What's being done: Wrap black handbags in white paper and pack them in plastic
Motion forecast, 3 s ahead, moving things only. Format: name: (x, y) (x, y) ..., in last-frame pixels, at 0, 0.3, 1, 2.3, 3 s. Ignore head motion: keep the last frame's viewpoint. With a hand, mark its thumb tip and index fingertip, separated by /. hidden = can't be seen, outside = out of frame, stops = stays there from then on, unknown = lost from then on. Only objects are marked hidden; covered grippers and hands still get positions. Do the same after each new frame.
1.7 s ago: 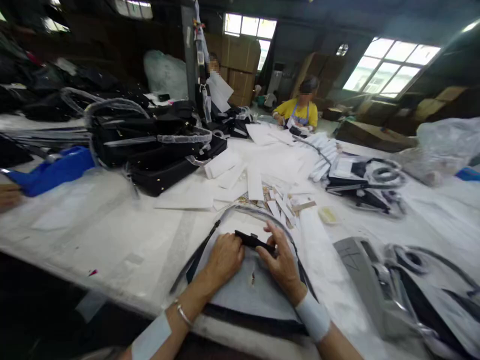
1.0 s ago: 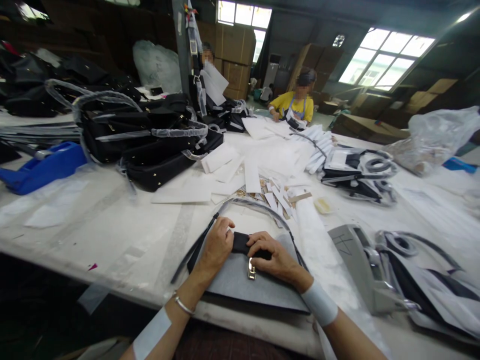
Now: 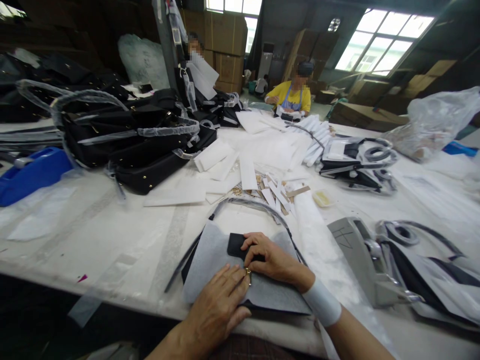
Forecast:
black handbag with white paper lining: (241, 268) (243, 269) (241, 262) (242, 241) (241, 266)
white rectangular foam pad: (247, 171) (247, 171) (247, 171) (247, 171) (233, 248)
right hand: (247, 268)/(245, 268) (248, 271)/(244, 271) (244, 278)/(247, 280) (245, 184)/(249, 175) (273, 261)/(248, 245)

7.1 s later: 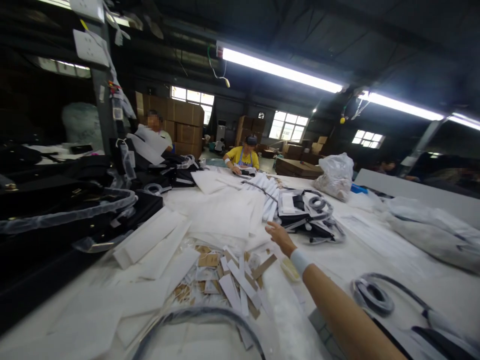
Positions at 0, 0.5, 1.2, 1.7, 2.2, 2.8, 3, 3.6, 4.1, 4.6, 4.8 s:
black handbag with white paper lining: (203, 345) (203, 345) outside outside outside outside outside outside outside outside outside

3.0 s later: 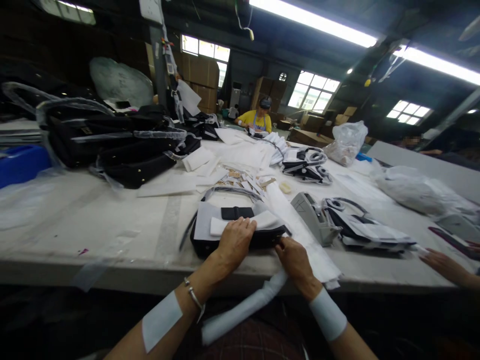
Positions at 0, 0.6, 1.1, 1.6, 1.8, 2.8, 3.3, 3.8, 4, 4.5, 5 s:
white rectangular foam pad: (243, 224) (244, 224) (241, 219) (247, 213) (247, 214) (250, 204) (252, 205) (248, 205) stops
long folded white foam strip: (247, 306) (253, 300) (250, 298) (248, 297) (247, 292) (238, 313) (214, 319) (211, 314) (206, 313) (218, 331) (210, 332)
left hand: (248, 230)/(256, 224) (255, 232)/(255, 226) (250, 225)/(253, 225) (257, 220)/(257, 221) (259, 224)/(258, 221) (252, 218)/(259, 208) (260, 220)/(260, 211) (262, 221)/(260, 212) (262, 221)/(259, 213) stops
right hand: (279, 245)/(276, 247) (277, 240)/(278, 242) (278, 232)/(276, 235) (277, 230)/(274, 232) (276, 228)/(273, 229) (258, 235)/(255, 236) (237, 246)/(234, 246) (233, 244)/(234, 243) (233, 244)/(236, 245) (244, 257)/(245, 259) (239, 257)/(233, 255)

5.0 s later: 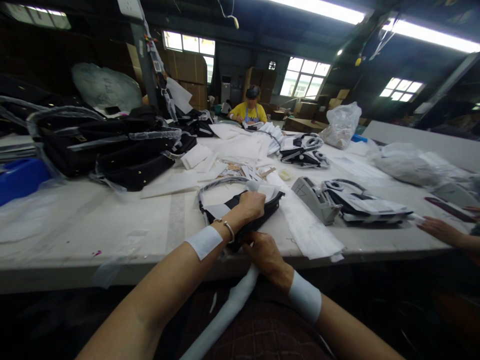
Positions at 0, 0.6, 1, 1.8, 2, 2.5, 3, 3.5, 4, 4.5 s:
black handbag with white paper lining: (243, 210) (241, 212) (242, 212) (241, 212) (240, 211) (242, 210) (242, 212) (242, 211) (234, 211) (229, 211)
white rectangular foam pad: (249, 197) (248, 199) (248, 199) (247, 200) (250, 200) (250, 205) (248, 205) (249, 213) (235, 217) (230, 218)
long folded white foam strip: (227, 312) (223, 312) (221, 310) (224, 315) (243, 314) (229, 278) (245, 232) (247, 229) hidden hidden
left hand: (265, 210)/(261, 204) (264, 210)/(260, 204) (263, 211)/(259, 205) (263, 211)/(259, 205) (264, 210)/(261, 207) (249, 218)/(258, 212) (258, 226)/(257, 215) (254, 224)/(258, 213) (243, 227)/(251, 215) (233, 226)/(242, 215)
right hand: (246, 243)/(240, 242) (243, 242)/(238, 239) (239, 242)/(237, 239) (258, 242)/(256, 246) (286, 252)/(287, 255) (285, 232)/(285, 215) (294, 211)/(298, 200) (291, 212)/(296, 202) (268, 227)/(253, 211) (262, 221)/(248, 215)

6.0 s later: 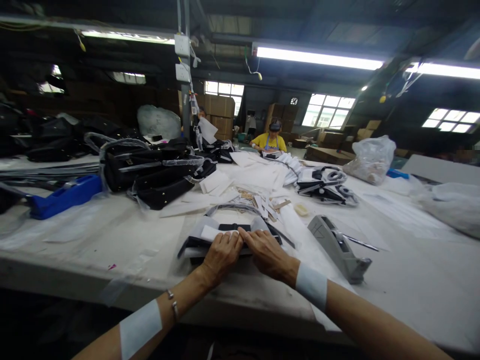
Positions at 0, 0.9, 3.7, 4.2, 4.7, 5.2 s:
black handbag with white paper lining: (231, 236) (227, 235) hidden (226, 225) (228, 218) (237, 230)
white rectangular foam pad: (229, 235) (224, 236) hidden (216, 221) (219, 216) (236, 229)
long folded white foam strip: hidden hidden hidden (235, 232) (235, 228) (246, 246)
thin translucent wrapping strip: hidden hidden (302, 235) (283, 239) (268, 256) (261, 255)
left hand: (236, 245)/(242, 234) (222, 249)/(233, 240) unknown
right hand: (256, 250)/(239, 229) (240, 253)/(234, 243) (302, 276)/(301, 267) (277, 285)/(276, 284) (257, 244)/(258, 233) (274, 268)/(270, 270)

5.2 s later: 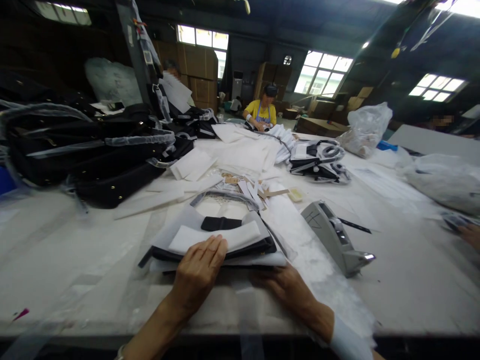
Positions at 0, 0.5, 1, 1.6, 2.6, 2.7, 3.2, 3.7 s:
black handbag with white paper lining: (216, 240) (215, 242) (196, 221) (209, 244) (213, 238) (214, 236) (229, 242) (229, 245)
white rectangular foam pad: (215, 238) (214, 239) (182, 213) (207, 245) (212, 240) (216, 238) (231, 249) (233, 251)
long folded white foam strip: (229, 261) (227, 261) (204, 229) (221, 274) (227, 264) (230, 262) (243, 276) hidden
thin translucent wrapping strip: (247, 290) (237, 285) stops
left hand: (215, 256)/(228, 242) (211, 257)/(223, 242) (188, 237)/(178, 222) (203, 265)/(218, 250) (211, 258)/(227, 243) (215, 255)/(229, 241) (233, 268)/(244, 254) (235, 275)/(248, 258)
right hand: (265, 277)/(260, 277) (297, 297)/(284, 301) (266, 318)/(244, 288) (271, 260)/(262, 246) unknown

